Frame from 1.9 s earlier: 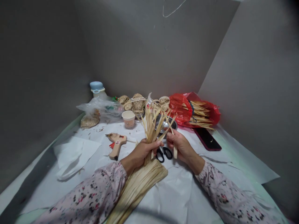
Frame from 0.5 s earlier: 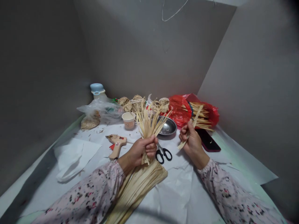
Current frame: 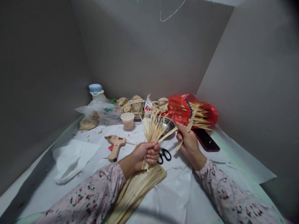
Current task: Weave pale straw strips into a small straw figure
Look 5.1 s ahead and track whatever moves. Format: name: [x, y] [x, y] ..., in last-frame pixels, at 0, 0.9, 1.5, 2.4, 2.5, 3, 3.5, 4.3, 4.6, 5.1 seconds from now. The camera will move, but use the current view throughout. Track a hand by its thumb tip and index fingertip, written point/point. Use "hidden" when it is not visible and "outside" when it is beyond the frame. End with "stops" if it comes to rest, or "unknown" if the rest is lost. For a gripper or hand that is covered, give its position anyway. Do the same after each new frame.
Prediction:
bundle of thin straw strips: [152, 134] [149, 130] [147, 131] [149, 130] [149, 130] [147, 130] [138, 125] [138, 124] [140, 126] [146, 130]
narrow pale husk piece: [187, 129] [161, 146] [160, 142] [160, 142] [160, 142] [159, 139] [151, 132] [151, 132] [151, 133] [156, 128]
left hand: [158, 142]/[154, 150] [164, 147]/[159, 146] [158, 141]/[158, 142] [158, 143]/[157, 143] [158, 142]/[157, 142] [157, 140]/[156, 144] [153, 136]/[149, 141] [151, 136]/[147, 141] [152, 138]/[148, 142] [159, 144]/[155, 142]
right hand: [179, 124]/[180, 130] [160, 134]/[155, 135] [160, 139]/[158, 137] [185, 123]/[183, 125] [173, 127]/[170, 128] [185, 122]/[184, 125] [166, 131]/[165, 130] [164, 139]/[158, 132] [157, 141]/[155, 141] [156, 139]/[157, 139]

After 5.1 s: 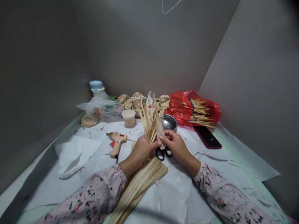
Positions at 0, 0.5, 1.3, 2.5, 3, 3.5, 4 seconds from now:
bundle of thin straw strips: [149, 128] [150, 127] [150, 128] [150, 129] [147, 128] [141, 125] [148, 129]
narrow pale husk piece: [159, 126] [161, 130] [160, 133] [165, 133] [179, 126] [207, 124] [166, 130]
left hand: [163, 142]/[159, 140] [160, 140]/[154, 146] [161, 140]/[155, 148] [160, 139]/[160, 142] [158, 136]/[160, 140] [152, 132]/[153, 134] [159, 136]/[155, 146]
right hand: [160, 137]/[161, 137] [159, 143]/[156, 138] [159, 142]/[158, 144] [163, 135]/[163, 139] [184, 125]/[184, 128] [195, 122]/[196, 128] [164, 132]/[164, 140]

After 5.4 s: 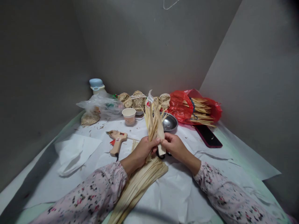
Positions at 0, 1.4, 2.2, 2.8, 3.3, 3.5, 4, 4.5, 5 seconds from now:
bundle of thin straw strips: [152, 127] [144, 124] [146, 126] [147, 127] [151, 127] [151, 127] [150, 126] [150, 127] [144, 124]
narrow pale husk piece: [160, 132] [189, 124] [166, 127] [158, 131] [159, 133] [159, 133] [157, 135] [156, 132] [179, 124]
left hand: [162, 140]/[157, 146] [156, 133]/[153, 137] [159, 135]/[154, 143] [159, 137]/[155, 145] [161, 139]/[156, 148] [161, 140]/[157, 148] [159, 138]/[157, 144] [160, 138]/[157, 146] [157, 135]/[153, 140]
right hand: [161, 142]/[159, 143] [193, 123]/[194, 124] [163, 133]/[161, 138] [159, 137]/[159, 139] [160, 141]/[160, 144] [159, 142]/[160, 144] [163, 141]/[162, 142] [160, 137]/[159, 140] [184, 124]/[186, 128]

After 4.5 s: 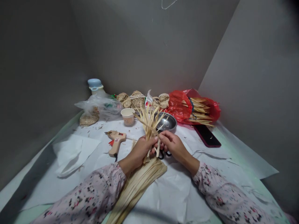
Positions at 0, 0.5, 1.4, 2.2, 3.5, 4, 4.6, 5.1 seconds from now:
bundle of thin straw strips: [149, 128] [144, 125] [148, 126] [150, 126] [148, 127] [142, 123] [135, 123] [141, 123]
narrow pale husk piece: [155, 132] [178, 124] [161, 138] [158, 136] [160, 136] [178, 128] [200, 122] [184, 114]
left hand: [159, 138]/[157, 146] [156, 135]/[152, 141] [161, 139]/[159, 140] [160, 139]/[153, 147] [159, 136]/[156, 142] [154, 133]/[150, 138] [146, 129]/[145, 132] [151, 130]/[155, 131]
right hand: [159, 137]/[158, 140] [183, 124]/[185, 128] [160, 136]/[159, 137] [158, 140]/[158, 143] [163, 135]/[164, 136] [181, 128]/[182, 126] [201, 122]/[205, 121] [183, 121]/[185, 119]

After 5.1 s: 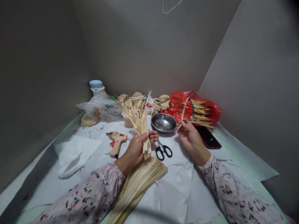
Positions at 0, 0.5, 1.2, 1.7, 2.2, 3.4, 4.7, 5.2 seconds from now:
bundle of thin straw strips: [141, 124] [149, 127] [133, 120] [130, 118] [137, 123] [145, 128] [139, 128] [141, 129]
narrow pale husk piece: [183, 115] [155, 133] hidden hidden hidden hidden hidden hidden
wide pale corn husk: hidden hidden [140, 180] [138, 185] [160, 126] [160, 130] [154, 131] [156, 132]
left hand: [151, 132]/[154, 133] [163, 143]/[161, 140] [147, 127]/[145, 131] [144, 126]/[143, 129] [151, 133]/[149, 133] [158, 141]/[156, 142] [156, 137]/[151, 138] [157, 139]/[153, 139]
right hand: [182, 123]/[185, 121] [157, 138]/[158, 136] [148, 170]/[145, 164] [150, 174]/[149, 174] [168, 136]/[166, 131] [162, 143]/[158, 136] [170, 133]/[168, 125] [164, 136]/[163, 139]

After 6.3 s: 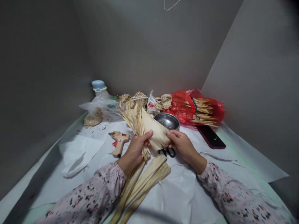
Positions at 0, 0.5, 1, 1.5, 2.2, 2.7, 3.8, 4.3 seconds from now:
bundle of thin straw strips: [137, 126] [138, 125] [145, 127] [145, 126] [147, 128] [144, 126] [134, 123] [134, 123]
wide pale corn husk: [155, 132] [154, 134] [161, 138] [160, 137] [166, 137] [166, 145] [171, 144] [168, 151]
left hand: [154, 132]/[151, 138] [156, 134]/[156, 134] [161, 140]/[160, 136] [162, 141]/[162, 137] [160, 139]/[157, 141] [158, 133]/[157, 137] [147, 126]/[146, 131] [150, 130]/[145, 133]
right hand: [167, 133]/[165, 137] [171, 130]/[169, 137] [169, 133]/[168, 133] [167, 135]/[161, 136] [167, 139]/[160, 136] [164, 149]/[159, 146] [173, 148]/[167, 146] [172, 154]/[162, 149]

